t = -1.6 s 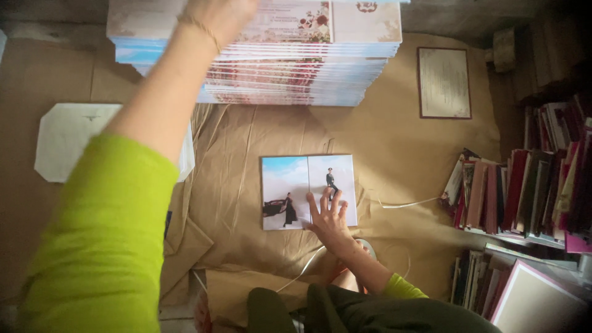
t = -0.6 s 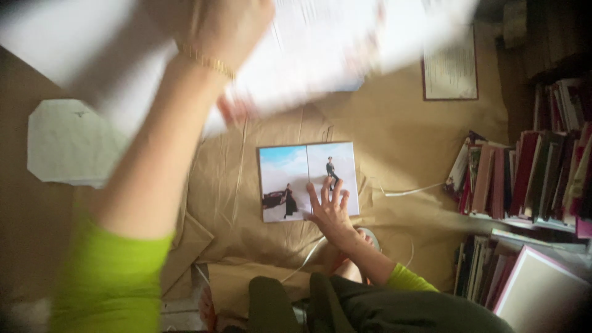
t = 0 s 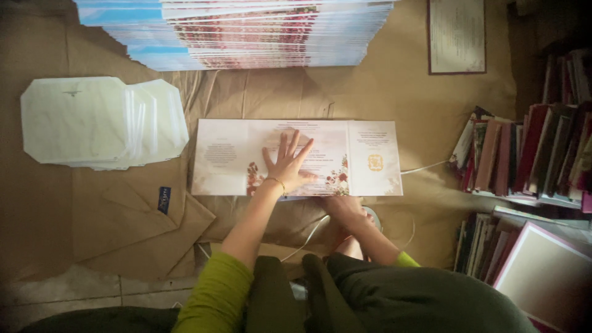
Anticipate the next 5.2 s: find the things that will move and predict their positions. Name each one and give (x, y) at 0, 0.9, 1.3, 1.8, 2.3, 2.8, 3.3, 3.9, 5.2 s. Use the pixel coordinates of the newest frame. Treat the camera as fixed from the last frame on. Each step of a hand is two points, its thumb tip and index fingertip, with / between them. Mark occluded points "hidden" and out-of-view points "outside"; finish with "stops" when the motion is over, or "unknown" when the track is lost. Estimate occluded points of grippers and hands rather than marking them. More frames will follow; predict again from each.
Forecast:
gatefold wedding invitation card: hidden hidden hidden hidden outside outside (275, 51) (288, 150) (287, 163)
left hand: (319, 184)/(314, 141) (217, 162)/(200, 151) (291, 163)/(282, 149) (304, 159)/(304, 128) outside outside unknown
right hand: (317, 193)/(320, 180) (320, 191)/(321, 160) (321, 193)/(321, 161) (313, 202)/(306, 170) (315, 193)/(305, 169) (314, 192)/(305, 168) (313, 191)/(303, 167) (324, 197)/(323, 192) (311, 198)/(306, 172)

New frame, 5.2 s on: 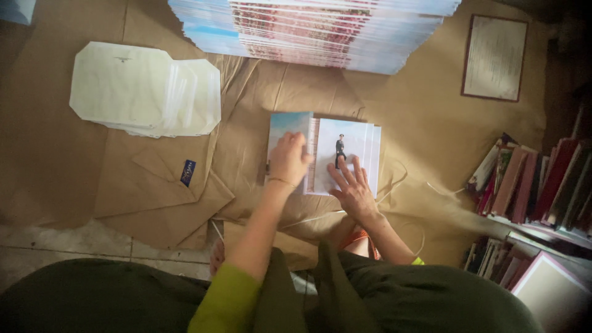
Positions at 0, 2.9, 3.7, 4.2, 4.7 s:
gatefold wedding invitation card: hidden outside (309, 153) (305, 163) (322, 164)
left hand: (305, 153)/(301, 138) outside (321, 132)/(326, 117) (214, 147)/(208, 144) (327, 157)/(319, 132)
right hand: (331, 192)/(330, 165) (325, 191)/(315, 166) (351, 194)/(341, 171) (323, 201)/(320, 174) (339, 199)/(338, 173)

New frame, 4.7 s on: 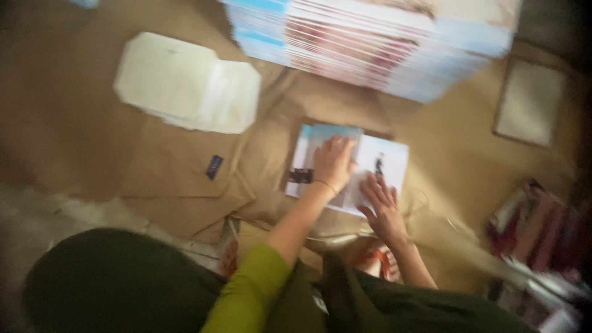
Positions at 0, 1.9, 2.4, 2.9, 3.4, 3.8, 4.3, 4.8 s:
gatefold wedding invitation card: hidden outside outside outside (376, 127) (333, 167) (331, 165) (339, 165)
left hand: (356, 166)/(352, 141) (394, 40)/(395, 20) (357, 16)/(347, 24) outside (375, 162)/(392, 140) (333, 201)/(346, 182) (261, 152)/(251, 134) (336, 163)/(333, 145)

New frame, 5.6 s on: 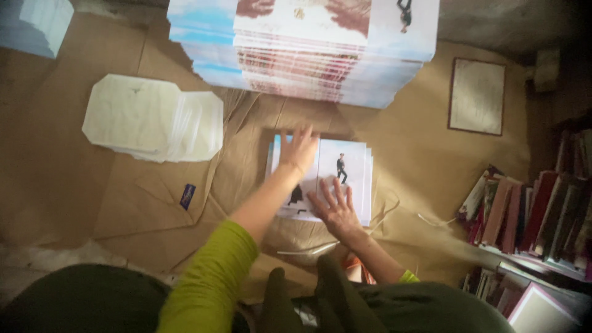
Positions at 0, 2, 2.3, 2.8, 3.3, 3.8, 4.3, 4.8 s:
gatefold wedding invitation card: (302, 17) hidden (307, 179) (303, 183) (298, 186) (303, 186) (301, 188) (323, 182)
right hand: (318, 214)/(311, 192) (318, 219)/(309, 199) (328, 219)/(331, 208) (353, 219)/(363, 194) (323, 216)/(324, 189) (325, 218)/(329, 191) (333, 220)/(335, 193) (317, 223)/(311, 195)

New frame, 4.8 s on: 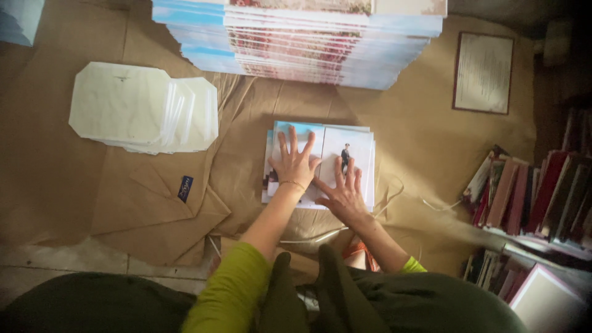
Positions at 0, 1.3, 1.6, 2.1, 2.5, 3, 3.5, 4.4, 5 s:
gatefold wedding invitation card: (301, 5) hidden (334, 97) (307, 161) (308, 161) (303, 163) (306, 159) (315, 159) (315, 159)
right hand: (315, 203)/(310, 175) (316, 193)/(312, 164) (313, 191)/(316, 169) (383, 203)/(381, 190) (326, 199)/(329, 170) (322, 202)/(324, 172) (321, 201)/(319, 173) (314, 201)/(308, 175) (314, 199)/(308, 172)

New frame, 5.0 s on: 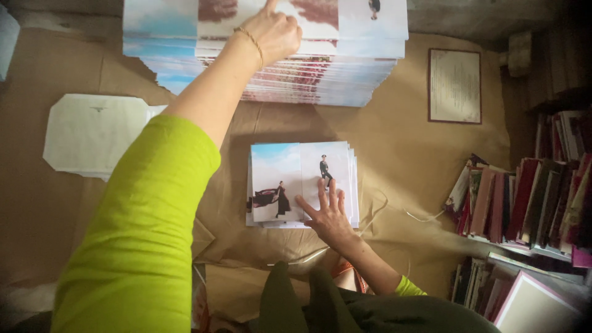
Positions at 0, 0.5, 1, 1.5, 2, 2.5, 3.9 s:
gatefold wedding invitation card: (268, 14) (293, 48) (317, 81) (284, 201) (283, 207) (279, 204) (312, 223)
right hand: (304, 224)/(297, 198) (307, 222)/(299, 197) (306, 228)/(297, 204) (360, 238)/(362, 228) (314, 233)/(313, 204) (307, 232)/(303, 204) (350, 224)/(353, 217)

